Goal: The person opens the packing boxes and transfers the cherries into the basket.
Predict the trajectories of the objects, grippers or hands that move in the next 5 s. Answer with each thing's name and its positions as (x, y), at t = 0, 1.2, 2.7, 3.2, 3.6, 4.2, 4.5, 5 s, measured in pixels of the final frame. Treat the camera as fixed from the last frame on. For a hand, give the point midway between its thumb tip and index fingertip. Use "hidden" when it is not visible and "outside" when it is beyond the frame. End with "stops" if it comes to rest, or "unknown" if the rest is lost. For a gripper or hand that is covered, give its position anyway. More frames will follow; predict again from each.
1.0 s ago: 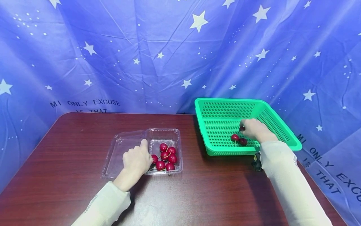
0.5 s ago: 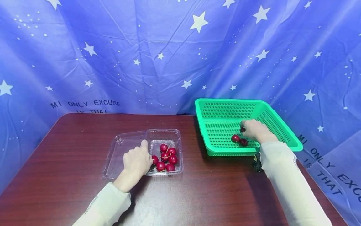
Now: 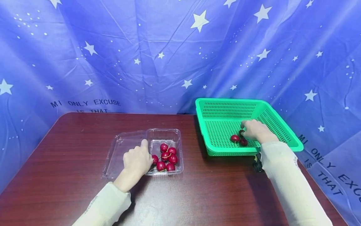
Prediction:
right hand: (246, 131) (248, 125) (210, 113) (188, 122) (173, 135) (165, 147) (164, 151) (167, 151)

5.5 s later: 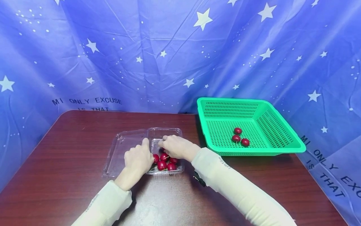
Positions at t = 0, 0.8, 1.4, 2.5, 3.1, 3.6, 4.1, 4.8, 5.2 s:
red cherry: hidden hidden (163, 149) (165, 136) (167, 133) (176, 125) (187, 118) (201, 115) (212, 114)
right hand: (167, 151) (166, 150) (165, 149) (168, 139) (169, 136) (177, 127) (188, 120) (202, 118) (213, 116)

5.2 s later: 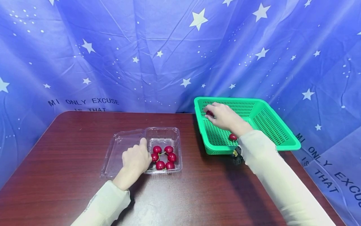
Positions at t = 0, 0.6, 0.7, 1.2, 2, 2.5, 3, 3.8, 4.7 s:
red cherry: (209, 113) (226, 114) (228, 114) (238, 117) (246, 121) (244, 125) (242, 128) (240, 129) (240, 134)
right hand: (210, 115) (226, 115) (228, 116) (239, 119) (247, 123) (246, 127) (244, 131) (242, 131) (244, 131)

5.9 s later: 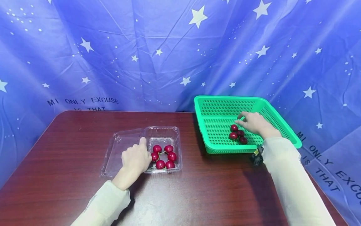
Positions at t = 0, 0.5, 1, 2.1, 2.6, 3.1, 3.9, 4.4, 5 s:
right hand: (241, 120) (232, 113) (217, 111) (182, 125) (168, 140) (164, 149) (169, 155) (167, 155) (164, 155)

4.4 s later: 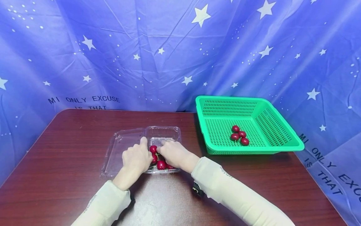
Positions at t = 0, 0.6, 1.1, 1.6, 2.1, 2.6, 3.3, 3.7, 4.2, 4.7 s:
red cherry: hidden hidden hidden hidden hidden (168, 139) (173, 131) (181, 123) (192, 115) (201, 111)
right hand: (168, 155) (165, 155) (166, 154) (167, 153) (167, 148) (170, 141) (176, 133) (183, 126) (194, 118) (202, 112)

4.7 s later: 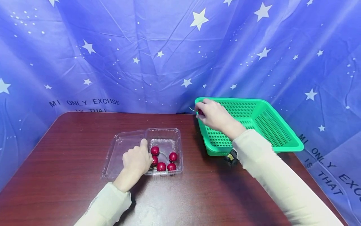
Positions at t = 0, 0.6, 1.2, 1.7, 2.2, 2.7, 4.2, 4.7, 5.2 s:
red cherry: (200, 112) (215, 109) (225, 111) (229, 116) (230, 120) (231, 124) (229, 130) stops
right hand: (201, 114) (216, 110) (226, 113) (231, 118) (232, 121) (235, 126) (234, 132) (234, 130) (234, 127)

